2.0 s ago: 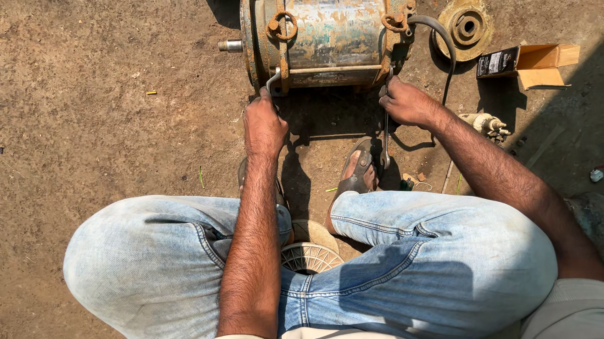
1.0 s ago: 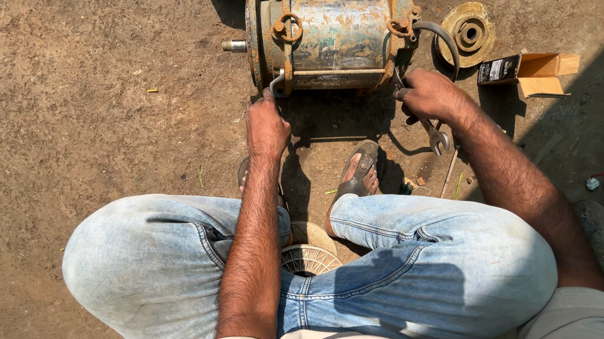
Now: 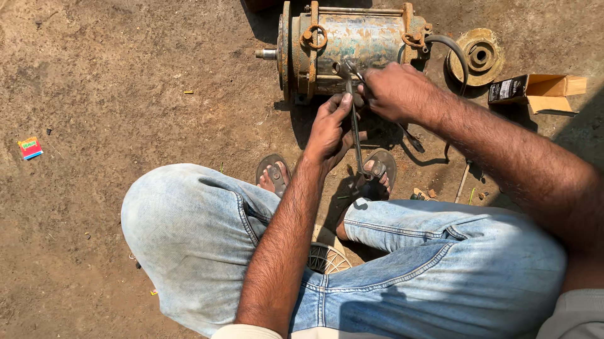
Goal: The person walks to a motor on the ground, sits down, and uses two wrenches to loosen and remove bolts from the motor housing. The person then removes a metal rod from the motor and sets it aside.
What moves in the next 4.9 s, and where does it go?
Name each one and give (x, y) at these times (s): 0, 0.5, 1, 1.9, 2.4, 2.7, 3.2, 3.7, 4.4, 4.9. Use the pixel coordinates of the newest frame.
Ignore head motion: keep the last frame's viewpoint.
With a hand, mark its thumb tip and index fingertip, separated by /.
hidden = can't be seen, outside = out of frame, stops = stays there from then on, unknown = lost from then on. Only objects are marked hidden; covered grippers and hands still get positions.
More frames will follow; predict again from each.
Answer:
offset ring spanner: (355, 127) (356, 101) (403, 74) (389, 80) (387, 82) (400, 95) (420, 122) (408, 126) (438, 125) (413, 124)
open-ended wrench: (377, 105) (333, 98) (295, 108) (292, 104) (293, 105) (294, 104) (295, 106) (299, 107) stops
left hand: (344, 96)/(352, 98) (340, 84)/(346, 77) (304, 104)/(288, 78) (298, 121)/(290, 105) (296, 120)/(289, 90) (299, 115)/(290, 90) (304, 116)/(294, 97) (309, 115)/(297, 97) stops
right hand: (366, 93)/(377, 88) (353, 98)/(360, 68) (395, 53)/(384, 43) (379, 64)/(369, 55) (376, 69)/(369, 59) (385, 90)/(392, 92) (418, 110)/(419, 105) (404, 112)/(409, 106) (431, 104)/(424, 109) (408, 108)/(406, 105)

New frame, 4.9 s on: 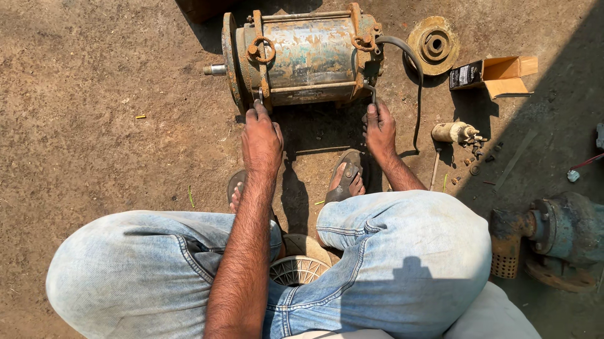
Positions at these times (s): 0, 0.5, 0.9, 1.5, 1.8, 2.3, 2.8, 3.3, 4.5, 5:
offset ring spanner: (376, 119) (394, 126) (377, 119) (378, 127) (403, 114) (394, 119) (376, 122) (406, 117) (393, 125) (372, 125)
left hand: (272, 123)/(254, 102) (273, 124)/(254, 104) (274, 124)/(255, 104) (275, 134)/(259, 125) (275, 128)/(264, 127) (276, 127)/(260, 120) stops
right hand: (368, 104)/(367, 100) (386, 113)/(378, 115) (369, 110)/(369, 102) (367, 139)/(369, 143) (403, 132)/(405, 137) (386, 135)/(397, 116) (363, 134)/(370, 121) (403, 139)/(406, 137) (392, 147)/(397, 145) (362, 133)/(364, 123)

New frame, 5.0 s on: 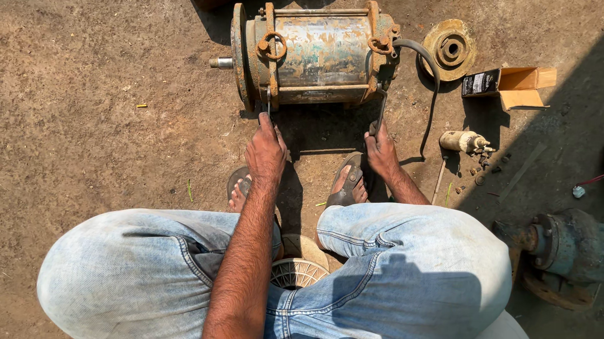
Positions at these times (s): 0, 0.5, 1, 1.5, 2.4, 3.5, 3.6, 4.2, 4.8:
offset ring spanner: (379, 125) (391, 124) (399, 125) (378, 121) (400, 130) (431, 157) (446, 147) (442, 1) (384, 17)
open-ended wrench: (269, 117) (278, 117) (272, 114) (267, 115) (277, 119) (285, 45) (271, 4) outside (266, 9)
left hand: (275, 129)/(261, 114) (278, 133)/(268, 113) (271, 121)/(270, 126) (265, 118)/(266, 132) (276, 126)/(273, 129) (294, 52)/(290, 49) (258, 25)/(265, 4) outside/(221, 9) (265, 26)/(251, 16)
right hand: (368, 134)/(371, 123) (381, 145)/(392, 135) (394, 141)/(397, 137) (366, 132)/(371, 118) (395, 156)/(403, 150) (403, 168)/(412, 170) (420, 155)/(431, 166) (426, 2)/(426, 7) (364, 12)/(361, 10)

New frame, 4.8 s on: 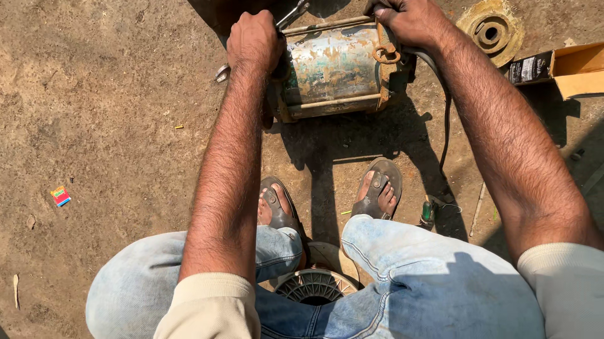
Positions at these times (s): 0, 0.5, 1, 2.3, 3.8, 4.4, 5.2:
rusty electric motor: (330, 72) (332, 87) (334, 120) (335, 157) (323, 162) stops
offset ring spanner: (401, 14) (398, 41) (398, 107) hidden (508, 267) stops
open-ended wrench: (278, 26) (278, 60) (265, 108) (254, 172) (378, 100) (454, 193) (454, 193)
long metal bolt rod: (478, 209) (478, 209) (478, 209) (478, 209) (490, 186) (475, 180) (422, 123)
small oil squeeze bottle: (511, 138) (511, 138) (511, 138) (511, 138) (511, 138) (511, 138) (527, 140)
left hand: (279, 43)/(265, 35) (276, 63)/(270, 59) (280, 89)/(265, 68) (263, 152)/(254, 148) (394, 86)/(386, 80) (469, 173)/(459, 160) (377, 108)/(379, 108)
right hand: (380, 11)/(378, 8) (383, 34)/(387, 16) (392, 86)/(394, 58) (379, 188)/(380, 165) (464, 210)/(478, 206) (451, 214)/(453, 201) (512, 146)/(529, 123)

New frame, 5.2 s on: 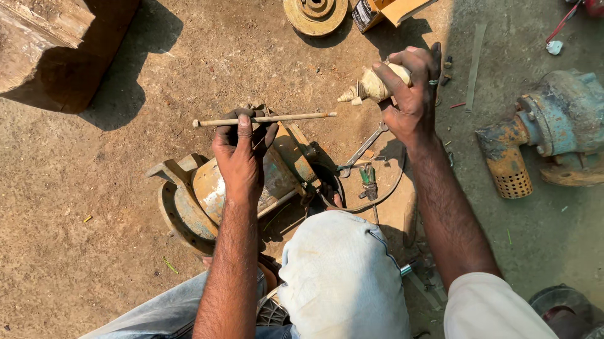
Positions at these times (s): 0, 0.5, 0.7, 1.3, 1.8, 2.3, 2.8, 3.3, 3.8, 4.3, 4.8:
long metal bolt rod: (265, 119) (260, 123) (260, 122) (263, 123) (253, 122) (255, 81) (342, 105) (351, 101) (321, 106) (321, 107) (281, 122)
small oil squeeze bottle: (382, 83) (380, 90) (375, 92) (376, 93) (381, 87) (377, 116) stops
left hand: (243, 118)/(248, 116) (243, 116)/(251, 114) (244, 116)/(251, 113) (245, 117)/(252, 113) (238, 117)/(243, 113) (272, 86)/(264, 69) (326, 114)/(328, 102) (162, 159)/(148, 136) (71, 211)/(62, 204) (52, 217)/(46, 208) (67, 213)/(61, 209)
right hand: (381, 91)/(377, 67) (377, 90)/(368, 79) (378, 91)/(364, 79) (379, 93)/(367, 79) (374, 105)/(385, 73) (392, 130)/(398, 96) (349, 102)/(353, 87) (389, 86)/(391, 80) (354, 91)/(354, 88) (350, 90)/(350, 86) (313, 103)/(328, 86)

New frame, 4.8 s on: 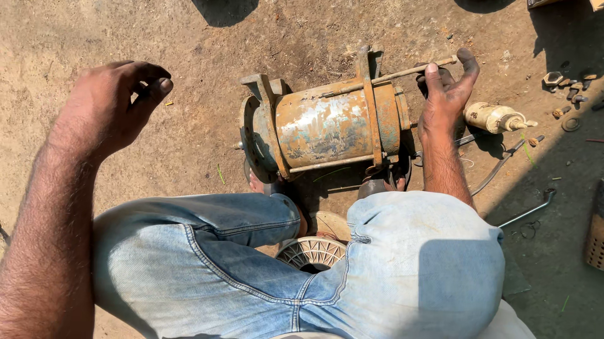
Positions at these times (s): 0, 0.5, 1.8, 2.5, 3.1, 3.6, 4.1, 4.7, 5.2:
long metal bolt rod: (389, 77) (340, 88) (338, 90) (325, 92) stops
small hex nut: hidden hidden hidden hidden (562, 93) (588, 102) (371, 45) (274, 84) (280, 92)
left hand: (167, 85)/(162, 81) (211, 90)/(203, 81) (309, 92)/(310, 84) (243, 83)/(245, 66) (204, 100)/(201, 83) (260, 88)/(262, 63) (363, 41)/(374, 33) (272, 87)/(266, 73) (281, 98)/(276, 78)
right hand: (431, 70)/(458, 56) (394, 76)/(393, 64) (387, 82)/(391, 72) (554, 81)/(564, 67) (543, 93)/(556, 95) (596, 116)/(603, 93) (388, 52)/(381, 24) (346, 54)/(336, 27) (335, 49)/(330, 34)

